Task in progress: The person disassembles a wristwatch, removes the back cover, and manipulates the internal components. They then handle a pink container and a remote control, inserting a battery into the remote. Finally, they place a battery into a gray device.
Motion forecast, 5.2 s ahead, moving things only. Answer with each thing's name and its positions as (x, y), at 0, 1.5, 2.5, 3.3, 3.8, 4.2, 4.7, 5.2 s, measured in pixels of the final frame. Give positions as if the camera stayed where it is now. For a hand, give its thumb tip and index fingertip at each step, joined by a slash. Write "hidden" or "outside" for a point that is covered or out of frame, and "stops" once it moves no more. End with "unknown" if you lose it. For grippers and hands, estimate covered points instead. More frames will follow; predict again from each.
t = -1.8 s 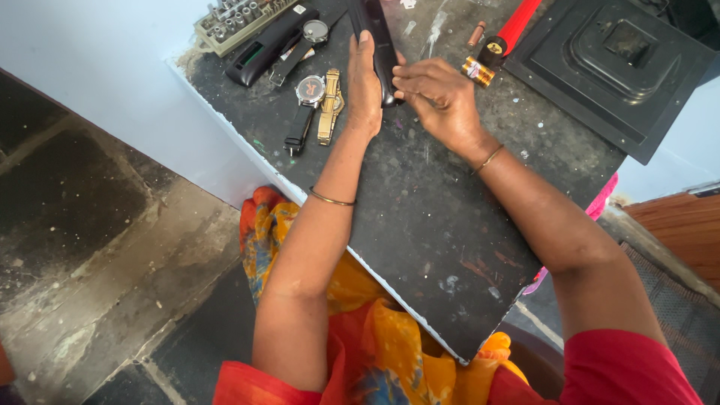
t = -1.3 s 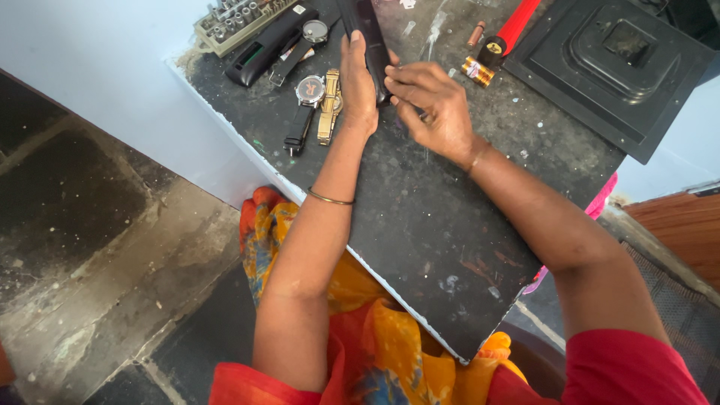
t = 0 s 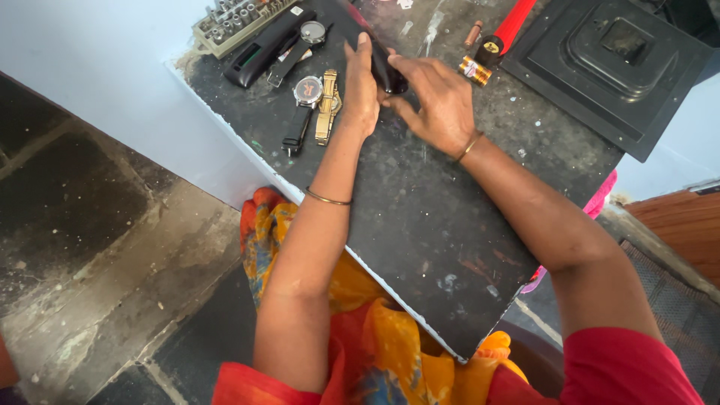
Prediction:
black remote control: (367, 45) (392, 42) stops
dark gray square wall clock: (619, 52) (619, 52) (619, 52) (619, 52) (626, 49) (629, 49) outside (589, 35)
left hand: (361, 37)/(367, 32) (366, 42)/(379, 44) (383, 43)/(393, 38) (384, 44)/(395, 44) (383, 46)/(394, 46) (386, 48)/(397, 49) (398, 52)/(409, 59) (374, 45)/(411, 45)
right hand: (395, 99)/(395, 57) (436, 71)/(449, 40) unknown

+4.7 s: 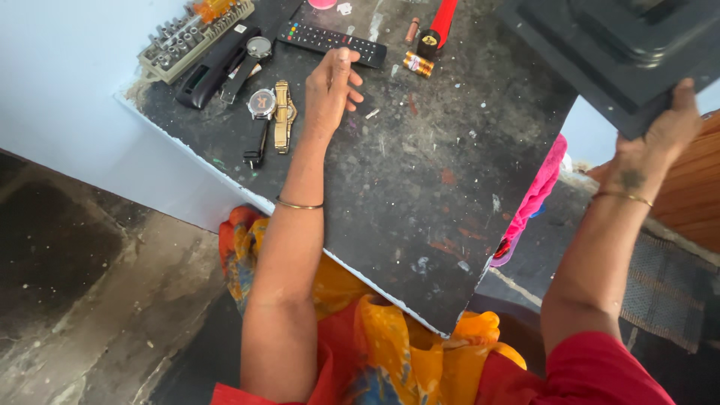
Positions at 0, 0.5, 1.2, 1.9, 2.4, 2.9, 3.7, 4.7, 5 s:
dark gray square wall clock: (641, 9) (499, 10) (287, 13) (305, 17) (306, 18) (304, 15) (302, 19) (356, 39) (373, 36)
copper-colored AA battery: (412, 30) (412, 30) (412, 30) hidden hidden hidden (415, 43) (452, 34) (477, 12)
left hand: (343, 53)/(358, 58) (318, 48)/(357, 45) (213, 46)/(230, 27) (224, 41)/(227, 36) (227, 42)/(227, 38) (227, 41)/(228, 36) (221, 40)/(223, 36) (253, 53)/(231, 28) (275, 47)/(262, 32)
right hand: (686, 83)/(671, 64) (599, 21)/(588, 10) (373, 61)/(376, 40) (412, 50)/(405, 30) (402, 45)/(403, 38) (399, 48)/(395, 40) (427, 38)/(420, 31) (452, 40)/(477, 25) (485, 14)/(487, 3)

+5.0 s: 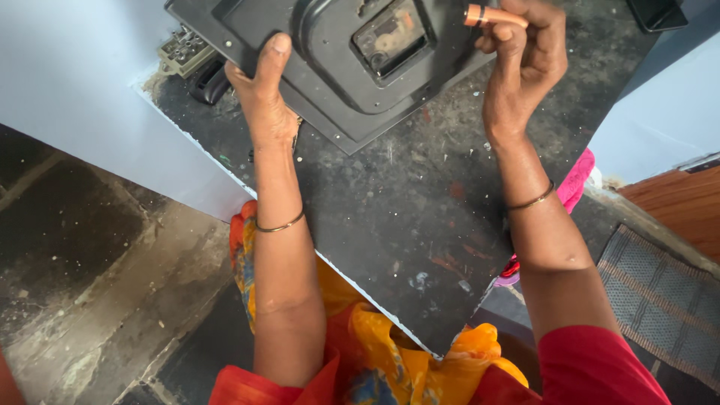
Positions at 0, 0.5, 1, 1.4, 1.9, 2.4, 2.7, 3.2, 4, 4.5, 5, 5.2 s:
copper-colored AA battery: (495, 17) (443, 30) (417, 46) (413, 40) (415, 43) (419, 44) (416, 46) (474, 14) (423, 46) (415, 48) (412, 44) (410, 43)
left hand: (282, 43)/(270, 27) (303, 31)/(295, 25) (317, 35)/(311, 28) (315, 33)/(307, 26) (319, 36)/(304, 26) (318, 41)/(306, 30) (311, 39)/(296, 25) (308, 40)/(296, 29) (308, 40)/(295, 27) (318, 43)/(301, 30) (319, 40)/(308, 32) (319, 41)/(307, 32)
right hand: (503, 20)/(507, 7) (453, 24)/(465, 11) (428, 40)/(443, 33) (431, 44)/(433, 28) (430, 53)/(435, 28) (426, 51)/(440, 32) (424, 52)/(444, 35) (497, 9)/(501, 3) (441, 43)/(437, 28) (436, 39)/(442, 32) (431, 45)/(432, 30) (426, 50)/(428, 28)

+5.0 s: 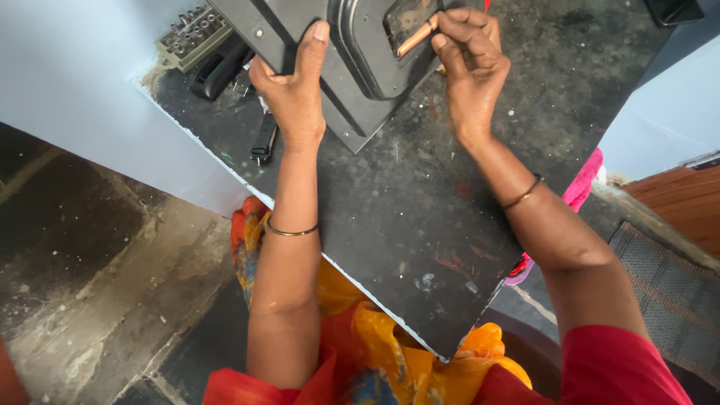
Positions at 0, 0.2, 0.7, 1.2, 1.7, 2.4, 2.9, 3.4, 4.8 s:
dark gray square wall clock: (398, 23) (398, 19) (394, 15) (420, 33) (423, 34) (420, 35) (417, 33) (416, 38) (399, 29)
copper-colored AA battery: (417, 37) (415, 36) (410, 30) (435, 56) (437, 59) (433, 59) (431, 56) (427, 64) (413, 43)
left hand: (321, 35)/(309, 25) (320, 35)/(308, 26) (322, 29)/(314, 23) (331, 44)/(324, 36) (331, 40)/(326, 36) (327, 39)/(317, 28) (316, 38)/(310, 32) (315, 42)/(304, 30) (302, 35)/(295, 26)
right hand: (437, 38)/(438, 22) (431, 43)/(433, 20) (423, 46)/(424, 16) (452, 47)/outside (457, 57)/outside (453, 55)/outside (446, 67)/outside (442, 64)/outside (426, 53)/(435, 27)

